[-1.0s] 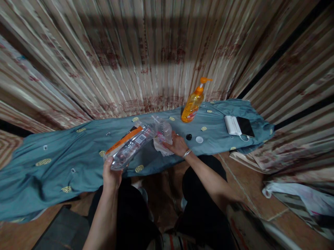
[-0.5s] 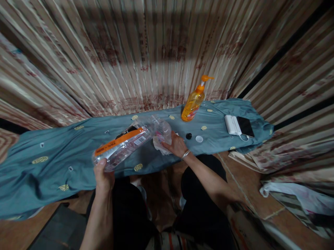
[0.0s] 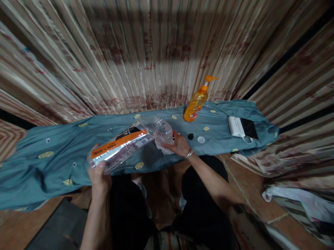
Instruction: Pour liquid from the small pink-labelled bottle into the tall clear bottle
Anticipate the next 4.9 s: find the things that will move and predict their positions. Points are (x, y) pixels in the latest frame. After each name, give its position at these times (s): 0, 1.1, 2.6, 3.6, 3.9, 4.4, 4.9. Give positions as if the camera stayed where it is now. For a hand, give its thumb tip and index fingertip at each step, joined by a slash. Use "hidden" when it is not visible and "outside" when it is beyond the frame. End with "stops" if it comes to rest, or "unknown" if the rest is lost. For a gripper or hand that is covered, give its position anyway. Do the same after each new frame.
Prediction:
left hand: (106, 160)/(102, 149) (107, 160)/(100, 154) (105, 163)/(94, 153) (107, 164)/(98, 154) (107, 163)/(96, 150) stops

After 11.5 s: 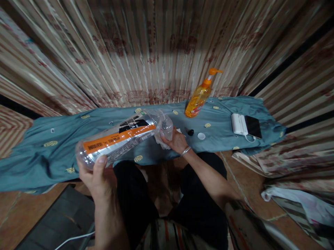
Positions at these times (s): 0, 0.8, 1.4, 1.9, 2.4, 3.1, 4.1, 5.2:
left hand: (109, 155)/(89, 141) (111, 155)/(94, 141) (113, 156)/(94, 143) (115, 156)/(90, 141) (115, 156)/(96, 142) (113, 155)/(92, 138) stops

